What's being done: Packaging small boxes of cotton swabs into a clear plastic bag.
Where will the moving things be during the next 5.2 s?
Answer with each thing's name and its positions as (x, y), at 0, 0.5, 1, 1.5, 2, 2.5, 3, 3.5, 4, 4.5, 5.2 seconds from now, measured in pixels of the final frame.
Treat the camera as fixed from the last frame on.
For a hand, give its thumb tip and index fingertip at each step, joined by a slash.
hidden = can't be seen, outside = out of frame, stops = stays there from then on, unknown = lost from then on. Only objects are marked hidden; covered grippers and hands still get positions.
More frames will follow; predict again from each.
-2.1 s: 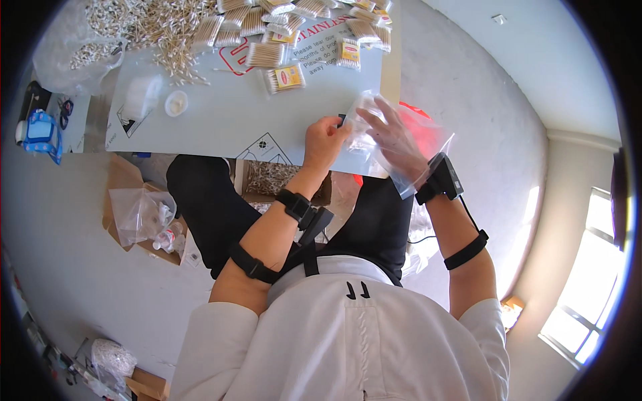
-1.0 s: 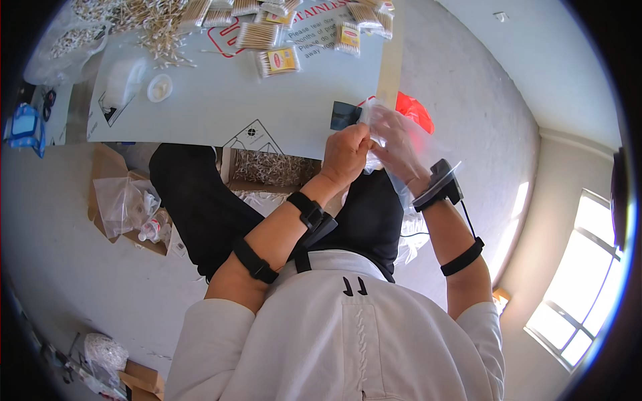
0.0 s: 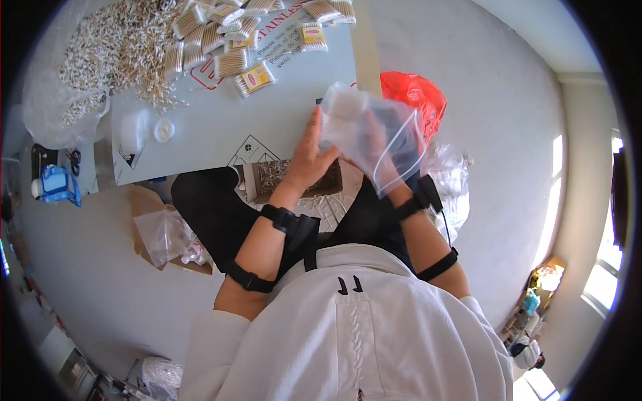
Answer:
clear zip-top plastic bag: (371, 135) (382, 107) (345, 94) (330, 100) (367, 122) (366, 124) (348, 127) (317, 133) (317, 133) (318, 121) (312, 126)
bunch of cotton swab packs: (342, 118) (347, 115) (358, 119) (351, 113) (385, 125) (390, 123) (374, 120) (354, 113) (357, 112) (354, 108) hidden
left hand: (339, 146)/(321, 106) (309, 107)/(341, 57) (345, 102)/(336, 101) (328, 90)/(312, 95) (349, 136)/(336, 134) (328, 153)/(343, 150) (342, 139)/(342, 137) (351, 132)/(346, 122) (365, 123)/(358, 108) (364, 109)/(359, 96) (350, 121)/(344, 101)
right hand: (363, 129)/(354, 119) (373, 151)/(401, 110) (369, 145)/(376, 114) (366, 122)/(367, 121) (400, 116)/(393, 132) (366, 141)/(369, 149) (338, 161)/(345, 166) (370, 156)/(364, 165) (368, 105)/(369, 100) (370, 110)/(370, 104) (351, 124)/(349, 85)

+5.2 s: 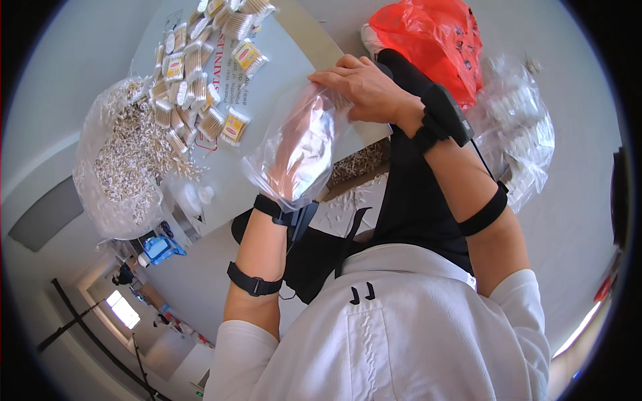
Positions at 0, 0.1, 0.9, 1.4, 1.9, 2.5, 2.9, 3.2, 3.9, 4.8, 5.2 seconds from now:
clear zip-top plastic bag: (298, 145) (298, 143) (304, 142) (302, 135) (305, 131) (311, 129) (314, 132) (314, 130) hidden (317, 129) (304, 132)
cotton swab pack with yellow label: (235, 126) (235, 126) (235, 126) (235, 126) (235, 126) (247, 126) (234, 134) (237, 131) (242, 144) (260, 151) (263, 152)
cotton swab pack with yellow label: (211, 124) (211, 124) (211, 124) (211, 124) (211, 124) (211, 124) (217, 122) (226, 122) (228, 125) (250, 147) (260, 146)
left hand: (329, 119)/(317, 98) (328, 124)/(316, 101) (323, 122)/(318, 98) (316, 118)/(314, 98) (233, 147)/(226, 149) (250, 140)/(242, 134) (230, 138)/(222, 135) (239, 135)/(233, 133) (229, 147)/(225, 142) (245, 160)/(238, 149) (266, 161)/(257, 152)
right hand: (348, 110)/(312, 78) (351, 111)/(315, 79) (345, 116)/(310, 87) (334, 119)/(310, 93) (343, 116)/(317, 92) stops

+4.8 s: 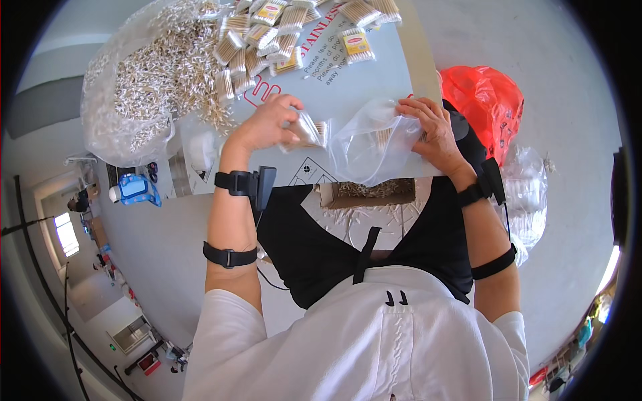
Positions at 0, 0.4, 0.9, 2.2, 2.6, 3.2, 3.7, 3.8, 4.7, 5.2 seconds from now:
clear zip-top plastic bag: (375, 140) (376, 138) (383, 137) (383, 137) (388, 136) (389, 127) (395, 175) (395, 175) (378, 160) (358, 161)
bunch of cotton swab packs: (391, 134) (409, 124) (415, 131) (415, 131) (416, 132) (407, 118) (387, 133) (387, 133) (385, 139) (386, 139)
cotton swab pack with yellow label: (313, 135) (314, 138) (301, 195) (309, 180) (294, 157) (362, 164) (341, 184) (331, 178) (304, 176) (378, 239)
cotton swab pack with yellow label: (304, 126) (314, 130) (303, 173) (320, 168) (303, 147) (369, 156) (352, 194) (343, 186) (322, 180) (380, 224)
left hand: (292, 136)/(291, 122) (312, 147)/(308, 135) (310, 195)/(298, 176) (313, 200)/(306, 178) (292, 172)/(279, 148) (356, 171)/(356, 148) (319, 196)/(331, 164) (311, 189)/(325, 162) (278, 183)/(293, 152) (370, 243)/(370, 217)
right hand: (410, 142)/(400, 110) (429, 135)/(430, 95) (378, 229)/(381, 222) (378, 218)/(369, 184) (356, 184)/(353, 160) (429, 134)/(430, 107) (372, 102)/(369, 90) (373, 98)/(375, 90) (397, 179)/(398, 186) (395, 192)/(398, 182)

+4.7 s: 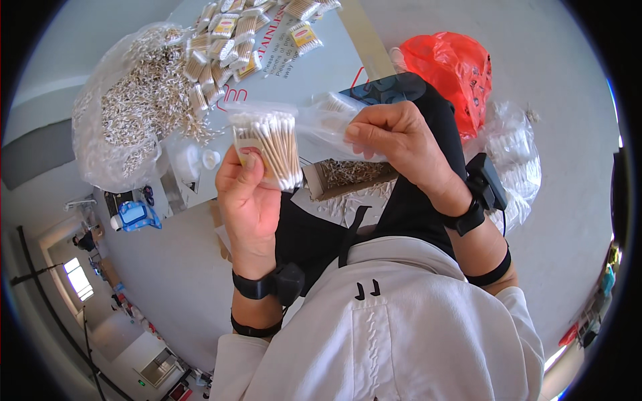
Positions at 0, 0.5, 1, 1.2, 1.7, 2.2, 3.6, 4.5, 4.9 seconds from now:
clear zip-top plastic bag: (331, 125) (311, 129) (327, 131) (320, 131) (322, 128) (322, 135) (325, 132) (321, 131) (327, 122)
bunch of cotton swab packs: (338, 108) (337, 107) (342, 105) (336, 119) (328, 115) (361, 115) (356, 113) (344, 106) (343, 118)
cotton swab pack with yellow label: (261, 148) (340, 193) (329, 182) (313, 172) hidden hidden hidden (349, 126) (342, 129)
cotton swab pack with yellow label: (280, 150) (342, 180) (339, 170) (316, 160) hidden hidden hidden hidden hidden
left hand: (240, 159)/(253, 133) (338, 202)/(328, 173) (327, 197)/(314, 158) (315, 182)/(296, 163) (342, 146)/(333, 151) (355, 131)/(343, 118) (357, 122)/(345, 103) (283, 141)/(268, 145) (299, 129)/(277, 106)
right hand: (349, 136)/(354, 143) (347, 146)/(352, 139) (351, 146)/(357, 149) (353, 126)/(364, 129) (340, 121)/(348, 121) (387, 147)/(390, 106) (364, 127)/(366, 107) (367, 127)/(370, 110) (385, 105)/(385, 83)

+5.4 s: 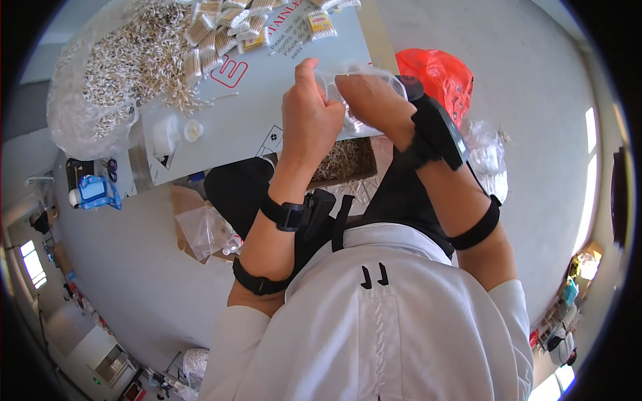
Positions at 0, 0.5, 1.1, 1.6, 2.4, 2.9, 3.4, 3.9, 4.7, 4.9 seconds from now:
clear zip-top plastic bag: (361, 95) (356, 98) (362, 100) (375, 111) (320, 109) (340, 101) (345, 99) stops
bunch of cotton swab packs: hidden hidden hidden (370, 105) (362, 106) (367, 92) (368, 84) (364, 80) (369, 79) (370, 79)
cotton swab pack with yellow label: outside outside outside outside outside outside outside (249, 5) (302, 28) (312, 27)
left hand: (327, 100)/(314, 62) (343, 112)/(339, 70) (328, 98)/(318, 68) (347, 100)/(350, 87) (353, 98)/(345, 93) (338, 123)/(335, 121) (260, 27)/(252, 17) (262, 19)/(247, 15) (299, 28)/(304, 19) (309, 26)/(318, 14)
right hand: (349, 98)/(347, 92) (340, 91)/(335, 86) (347, 123)/(349, 124) (403, 107)/(413, 100) (366, 119)/(373, 116) (365, 135)/(393, 116) (384, 122)/(394, 120) stops

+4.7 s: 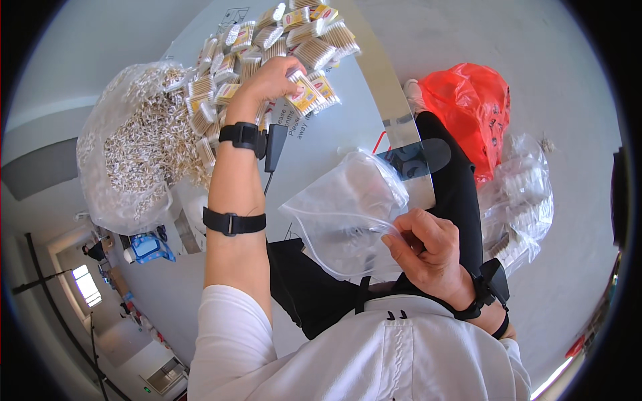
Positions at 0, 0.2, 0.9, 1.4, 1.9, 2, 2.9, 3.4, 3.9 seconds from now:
clear zip-top plastic bag: (346, 214) (345, 213) (344, 211) (343, 216) (346, 263) (346, 263) (368, 227) (361, 217) (354, 206)
bunch of cotton swab packs: (375, 182) (376, 181) (376, 182) (372, 203) (372, 257) (372, 257) (398, 221) (407, 206) (406, 192)
cotton swab pack with yellow label: (304, 93) (315, 89) (316, 102) (279, 127) (327, 366) (326, 359) hidden hidden hidden
cotton swab pack with yellow label: (324, 91) (324, 91) (317, 110) (280, 141) (324, 322) (321, 316) hidden hidden hidden
left hand: (302, 91)/(305, 78) (312, 86)/(319, 67) (304, 97)/(315, 91) (276, 134)/(271, 118) (326, 332)/(329, 351) (311, 355)/(289, 340) (364, 224)/(347, 207) (396, 212)/(379, 191) (374, 196)/(365, 164)
right hand: (389, 236)/(398, 237) (390, 236)/(398, 236) (390, 237)/(398, 236) (380, 242)/(396, 231) (346, 354)/(328, 312) (341, 351)/(333, 312) (369, 246)/(379, 241) (353, 256)/(361, 252) (352, 264)/(361, 260)

